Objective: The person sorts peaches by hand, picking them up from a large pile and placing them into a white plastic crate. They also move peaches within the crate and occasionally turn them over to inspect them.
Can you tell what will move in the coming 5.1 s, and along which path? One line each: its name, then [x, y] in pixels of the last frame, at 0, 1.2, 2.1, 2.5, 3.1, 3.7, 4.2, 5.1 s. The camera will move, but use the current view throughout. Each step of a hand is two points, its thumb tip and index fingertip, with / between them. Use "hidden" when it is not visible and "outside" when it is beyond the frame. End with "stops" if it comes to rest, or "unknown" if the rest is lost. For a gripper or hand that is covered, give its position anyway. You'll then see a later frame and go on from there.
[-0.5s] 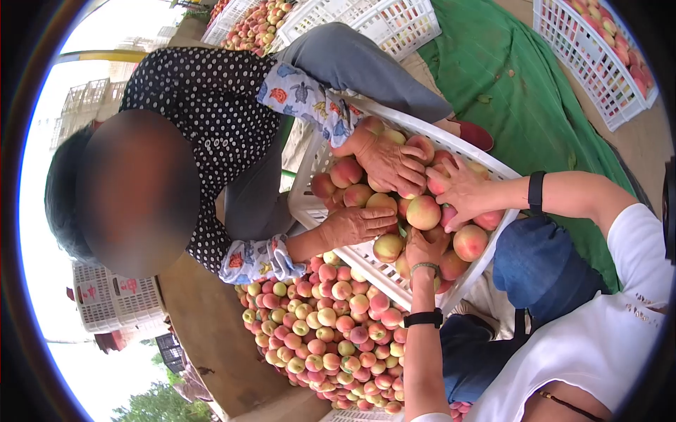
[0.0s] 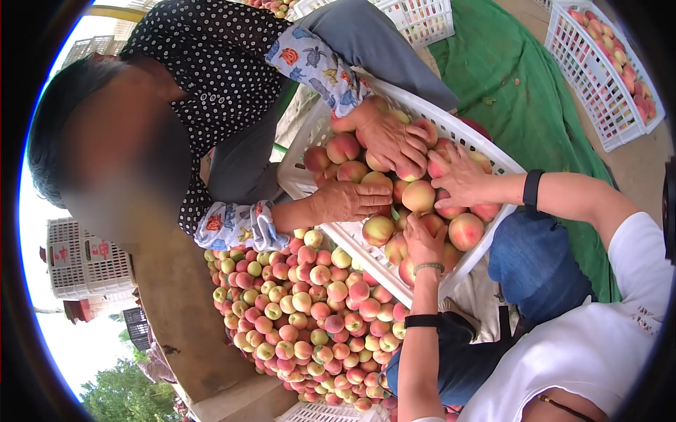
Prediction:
left hand: [445, 229]/[418, 213] [443, 227]/[400, 205] [443, 232]/[412, 218] stops
right hand: [436, 206]/[436, 185] [429, 207]/[400, 201] [428, 214]/[401, 200] [430, 215]/[404, 202] [426, 215]/[400, 202] [427, 214]/[401, 203] [428, 216]/[408, 210] [430, 214]/[412, 207]

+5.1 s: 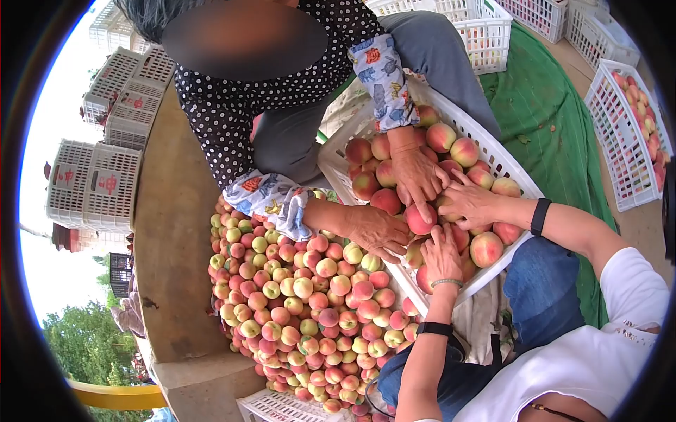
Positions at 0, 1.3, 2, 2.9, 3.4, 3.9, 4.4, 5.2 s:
left hand: [463, 249]/[445, 225] [462, 246]/[448, 223] [461, 243]/[447, 222] [437, 229]/[420, 208] [432, 213]/[420, 209] [433, 229]/[418, 207] [362, 327]/[346, 312] [393, 397]/[384, 392]
right hand: [460, 223]/[446, 213] [457, 220]/[445, 211] [459, 221]/[447, 208] [462, 221]/[442, 207] [462, 221]/[443, 209] [459, 226]/[438, 210] [446, 278]/[423, 262] [448, 293]/[427, 270]

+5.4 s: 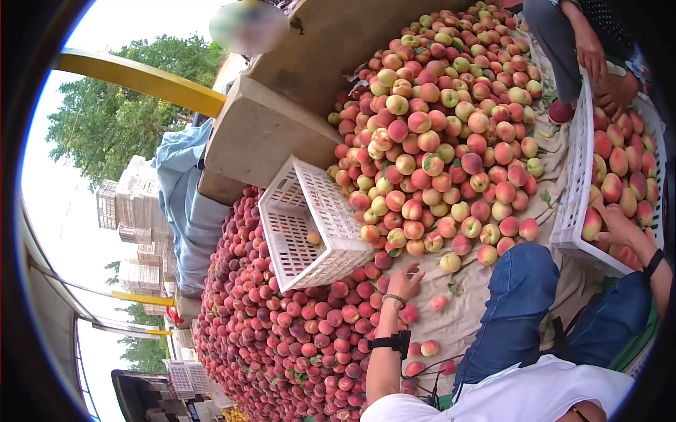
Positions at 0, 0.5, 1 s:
left hand: [423, 273]/[417, 264] [426, 287]/[427, 281] [464, 320]/[464, 313]
right hand: [598, 243]/[596, 208] [623, 268]/[626, 259] [606, 275]/[608, 265]

